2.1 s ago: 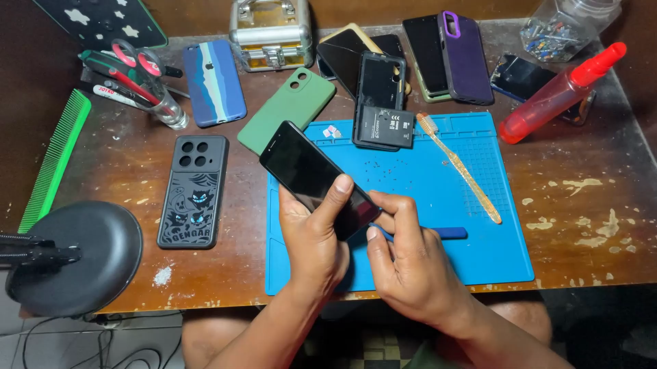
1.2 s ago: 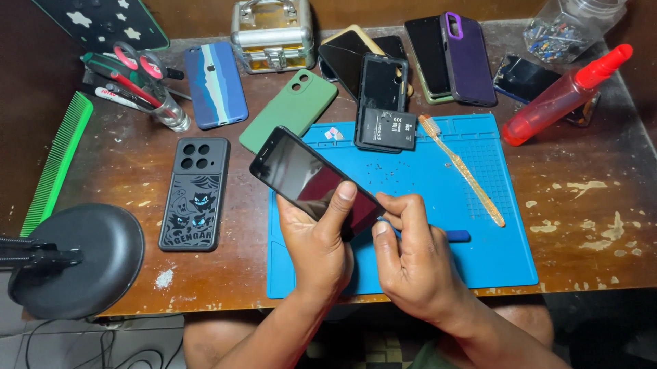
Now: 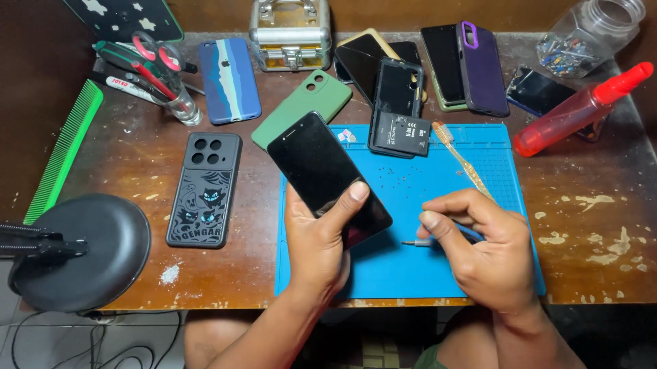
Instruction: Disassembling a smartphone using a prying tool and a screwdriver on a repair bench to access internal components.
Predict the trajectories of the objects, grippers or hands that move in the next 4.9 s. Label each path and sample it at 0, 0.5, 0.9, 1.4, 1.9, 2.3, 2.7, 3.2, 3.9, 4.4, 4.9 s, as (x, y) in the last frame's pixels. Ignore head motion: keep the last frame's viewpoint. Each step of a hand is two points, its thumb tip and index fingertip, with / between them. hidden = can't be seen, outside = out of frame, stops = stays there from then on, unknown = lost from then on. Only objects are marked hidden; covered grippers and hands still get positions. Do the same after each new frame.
black smartphone: (330, 179) (330, 178) (332, 180) (329, 179) (330, 179) (334, 181) (338, 181) (344, 184) (355, 189) (373, 201) (390, 219)
thin blue pry tool: (460, 228) (444, 206) (429, 206) (436, 202) (424, 205) (426, 206) (425, 206) (429, 209) (426, 217) (452, 193) (460, 182)
left hand: (365, 189)/(328, 160) (372, 195)/(334, 167) (378, 200)/(336, 164) (378, 199)/(338, 175) (380, 201)/(340, 178) (379, 200)/(342, 173) (386, 204)/(346, 172) (397, 216)/(352, 171) (400, 215)/(365, 185) (407, 220)/(386, 190) (416, 232)/(390, 192)
right hand: (425, 215)/(426, 210) (435, 213)/(422, 198) (415, 212)/(417, 204) (425, 204)/(430, 200) (412, 208)/(414, 203) (405, 212)/(412, 203) (405, 212)/(409, 207) (407, 214)/(411, 208) (406, 216)/(408, 212) (433, 195)/(442, 191) (437, 182)/(444, 183)

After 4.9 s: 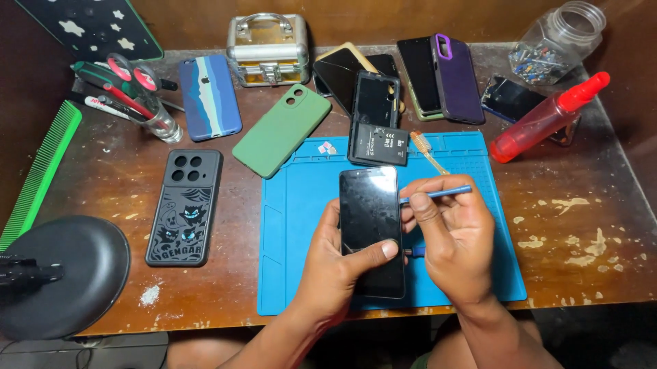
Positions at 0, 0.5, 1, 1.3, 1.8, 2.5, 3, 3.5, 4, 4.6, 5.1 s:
black smartphone: (372, 233) (367, 242) (365, 248) (361, 244) (351, 237) (328, 221) (312, 216) (304, 210) (300, 210) (297, 209) (294, 207)
thin blue pry tool: (437, 194) (435, 204) (429, 206) (422, 211) (413, 217) (402, 234) (400, 234) (397, 242) (387, 258) (374, 268) (363, 275)
left hand: (396, 246)/(372, 205) (393, 242)/(387, 210) (390, 246)/(391, 214) (388, 238)/(384, 217) (375, 229)/(365, 217) (350, 209)/(341, 201) (329, 196)/(323, 193) (315, 190)/(299, 180) (308, 189)/(296, 181) (305, 187)/(292, 178) (301, 185)/(285, 174)
right hand: (416, 195)/(422, 195) (416, 205)/(422, 202) (406, 211)/(415, 205) (400, 215)/(407, 211) (391, 219)/(394, 218) (379, 236)/(378, 235) (379, 236)/(380, 233) (376, 239)/(386, 237) (370, 248)/(380, 250) (356, 256)/(367, 264) (342, 264)/(355, 268)

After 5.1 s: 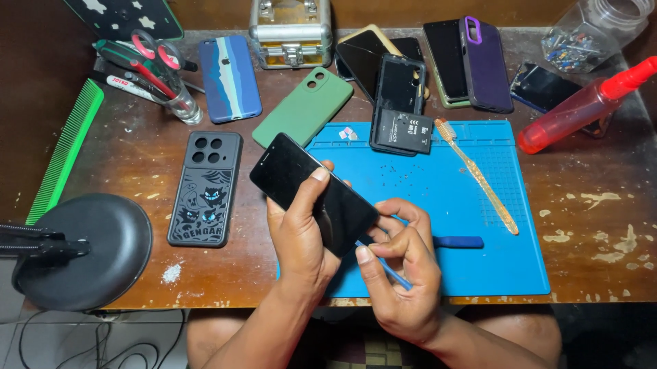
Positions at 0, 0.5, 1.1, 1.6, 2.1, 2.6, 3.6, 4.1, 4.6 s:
black smartphone: (314, 195) (312, 194) (316, 188) (318, 186) (324, 183) (354, 195) (375, 217) (385, 227) (397, 241)
thin blue pry tool: (385, 266) (376, 270) (377, 271) (375, 272) (389, 265) (466, 230) (447, 202) (460, 201) (477, 197)
left hand: (323, 173)/(305, 161) (321, 171)/(305, 162) (322, 166)/(308, 157) (323, 163)/(309, 152) (326, 164)/(317, 153) (374, 187)/(356, 161) (404, 215)/(384, 182) (414, 226)/(398, 183) (428, 243)/(416, 193)
right hand: (363, 255)/(376, 259) (355, 259)/(367, 263) (354, 259)/(372, 261) (352, 258)/(372, 266) (360, 251)/(381, 257) (432, 220)/(449, 217) (427, 203)/(427, 199) (439, 199)/(443, 196) (455, 196)/(458, 193)

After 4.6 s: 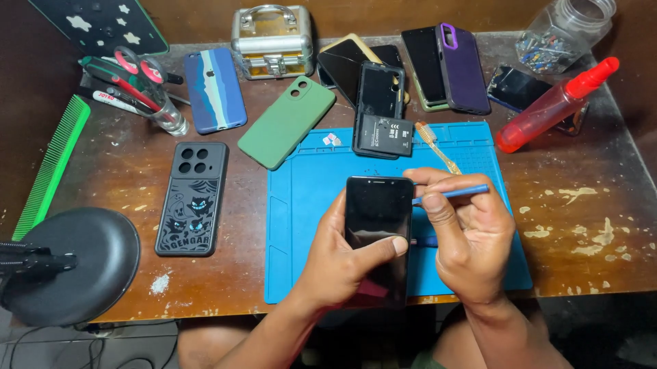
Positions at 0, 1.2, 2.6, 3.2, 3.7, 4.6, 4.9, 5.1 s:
black smartphone: (377, 240) (384, 261) (403, 254) (339, 201) (337, 200) (346, 198) (361, 210) (371, 216)
thin blue pry tool: (451, 194) (439, 183) (468, 179) (434, 218) (419, 230) (416, 222) (426, 215) (437, 211)
left hand: (405, 241)/(394, 192) (400, 274)/(399, 233) (382, 261)/(394, 216) (353, 209)/(335, 168) (360, 208)/(346, 180) (381, 225)/(367, 218) (394, 240)/(379, 215) (396, 247)/(383, 218)
right hand: (430, 193)/(433, 191) (424, 198)/(423, 200) (437, 197)/(448, 187) (397, 209)/(414, 211) (386, 219)/(405, 222) (387, 218)/(402, 222) (394, 208)/(408, 219) (399, 207)/(414, 212)

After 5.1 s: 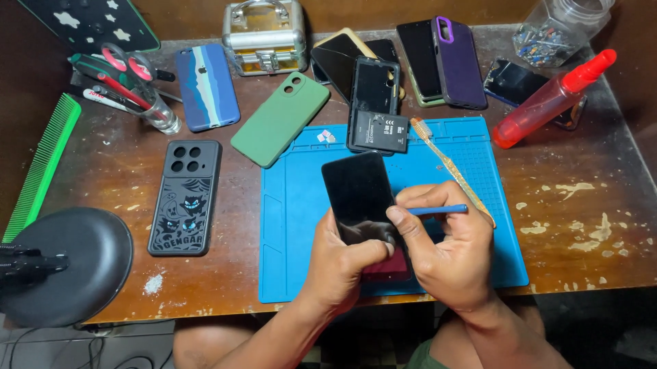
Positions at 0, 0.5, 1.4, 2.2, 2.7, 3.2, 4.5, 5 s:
black smartphone: (366, 215) (379, 226) (375, 234) (378, 239) (366, 230) (371, 235) (365, 227) (377, 229)
thin blue pry tool: (433, 210) (454, 210) (446, 206) (449, 189) (428, 199) (429, 203) (460, 180) (458, 214)
black plastic phone midframe: hidden hidden hidden hidden hidden (391, 235) (365, 228) (376, 231)
left hand: (392, 246)/(379, 217) (399, 246)/(391, 232) (415, 244)/(387, 201) (418, 247)/(397, 196) (404, 233)/(382, 197) (395, 235)/(362, 227) (337, 200)/(390, 175) (382, 231)/(371, 172)
right hand: (395, 206)/(410, 211) (412, 204)/(428, 211) (405, 206)/(422, 206) (413, 188)/(425, 192) (393, 205)/(403, 204) (393, 211)/(413, 215) (442, 184)/(429, 182) (403, 195)/(403, 194)

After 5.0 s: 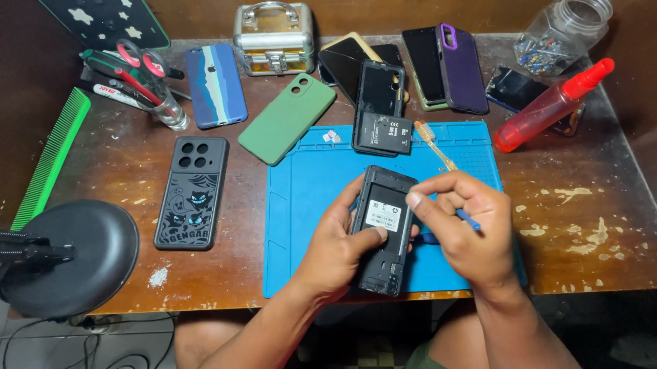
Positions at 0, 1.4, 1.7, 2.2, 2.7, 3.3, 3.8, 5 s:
black smartphone: (383, 230) (386, 235) (376, 226) (373, 214) (371, 214) (376, 214) (349, 203) (305, 181)
thin blue pry tool: (464, 216) (455, 225) (452, 210) (427, 223) (433, 229) (488, 207) (464, 221) (514, 172)
black plastic phone midframe: (383, 231) (388, 236) (377, 226) (375, 214) (383, 211) (481, 191) (440, 186) (430, 132)
left hand: (388, 232)/(378, 174) (397, 237)/(393, 204) (390, 226)/(383, 189) (361, 187)/(384, 174) (342, 180)/(390, 177) (394, 224)/(388, 175) (377, 226)/(352, 169) (309, 168)/(307, 148)
right hand: (410, 196)/(410, 196) (406, 202)/(424, 188) (400, 197)/(420, 178) (390, 208)/(411, 223) (406, 201)/(418, 219) (451, 169)/(453, 192) (428, 187)/(425, 200) (482, 151)/(474, 173)

